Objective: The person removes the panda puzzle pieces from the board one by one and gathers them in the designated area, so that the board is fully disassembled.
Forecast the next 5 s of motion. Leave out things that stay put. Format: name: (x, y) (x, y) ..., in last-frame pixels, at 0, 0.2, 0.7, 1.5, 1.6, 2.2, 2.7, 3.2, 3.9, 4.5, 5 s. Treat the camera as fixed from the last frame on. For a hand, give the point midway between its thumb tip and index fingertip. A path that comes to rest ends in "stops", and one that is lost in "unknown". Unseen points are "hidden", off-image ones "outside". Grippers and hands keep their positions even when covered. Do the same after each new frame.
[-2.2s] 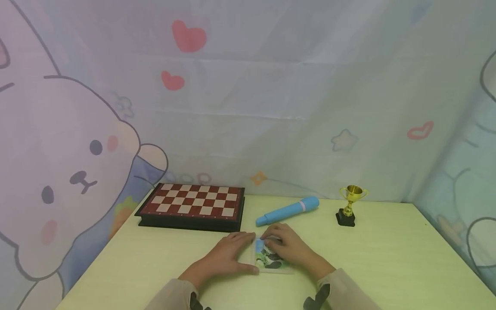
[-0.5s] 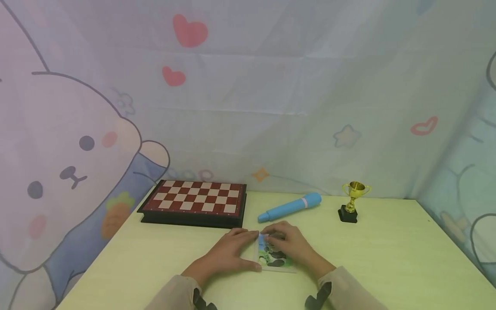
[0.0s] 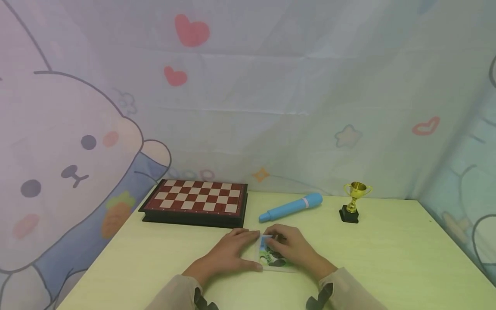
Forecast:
blue sky corner puzzle piece: (264, 241) (278, 231) (302, 233) stops
right hand: (263, 232) (274, 223) (297, 225) (296, 225) (296, 225) (290, 224) (265, 232) stops

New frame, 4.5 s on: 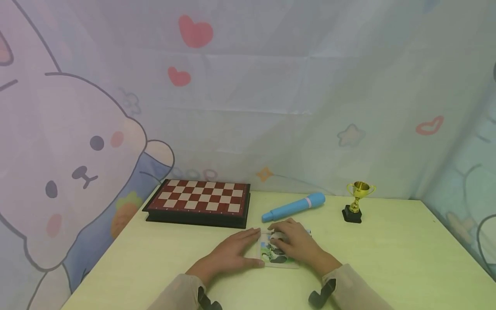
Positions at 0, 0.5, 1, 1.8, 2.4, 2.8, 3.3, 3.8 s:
right hand: (266, 230) (267, 231) (268, 233) (270, 231) (278, 225) (274, 229) stops

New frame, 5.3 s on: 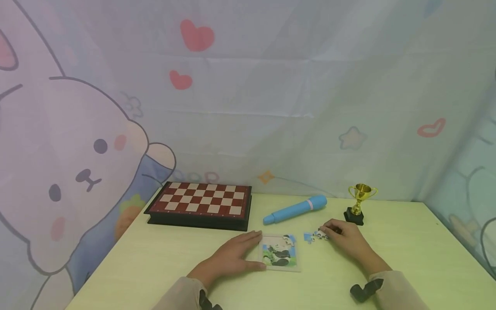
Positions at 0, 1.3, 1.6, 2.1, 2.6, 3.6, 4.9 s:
panda ear and sky corner puzzle piece: (290, 239) (290, 239) (290, 239) (290, 238) (291, 237) (291, 234) (318, 227)
right hand: (315, 224) (293, 229) (283, 230) (285, 233) (285, 233) (287, 228) (312, 224)

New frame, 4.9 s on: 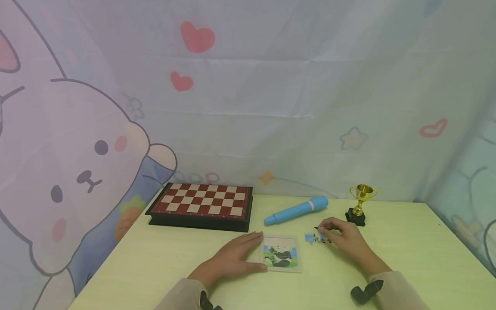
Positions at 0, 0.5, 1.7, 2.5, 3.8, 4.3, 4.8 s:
panda ear and sky corner puzzle piece: (319, 228) (334, 230) (340, 238) stops
right hand: (313, 224) (327, 226) (333, 229) (332, 230) (271, 236) (266, 244) (267, 244)

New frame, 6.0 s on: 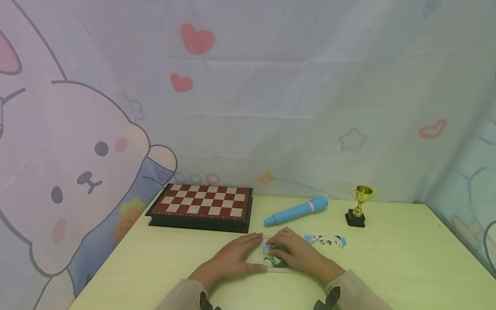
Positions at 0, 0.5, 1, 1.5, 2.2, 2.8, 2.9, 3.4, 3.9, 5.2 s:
blue and green edge puzzle piece: (267, 250) (268, 249) (267, 252) (267, 253) (269, 249) (303, 244) (308, 244) (311, 251) stops
right hand: (266, 242) (265, 243) (267, 246) (267, 247) (268, 242) (300, 237) (305, 239) (309, 243) (308, 243) (307, 238)

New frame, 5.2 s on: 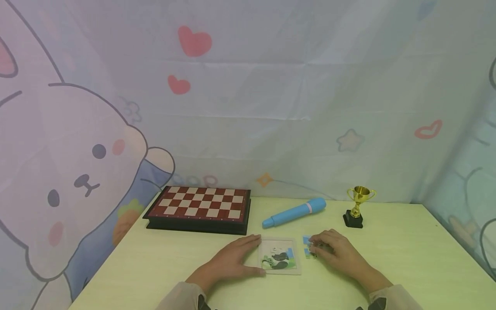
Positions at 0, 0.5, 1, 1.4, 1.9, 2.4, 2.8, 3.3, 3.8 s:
right hand: (305, 240) (292, 237) (270, 245) stops

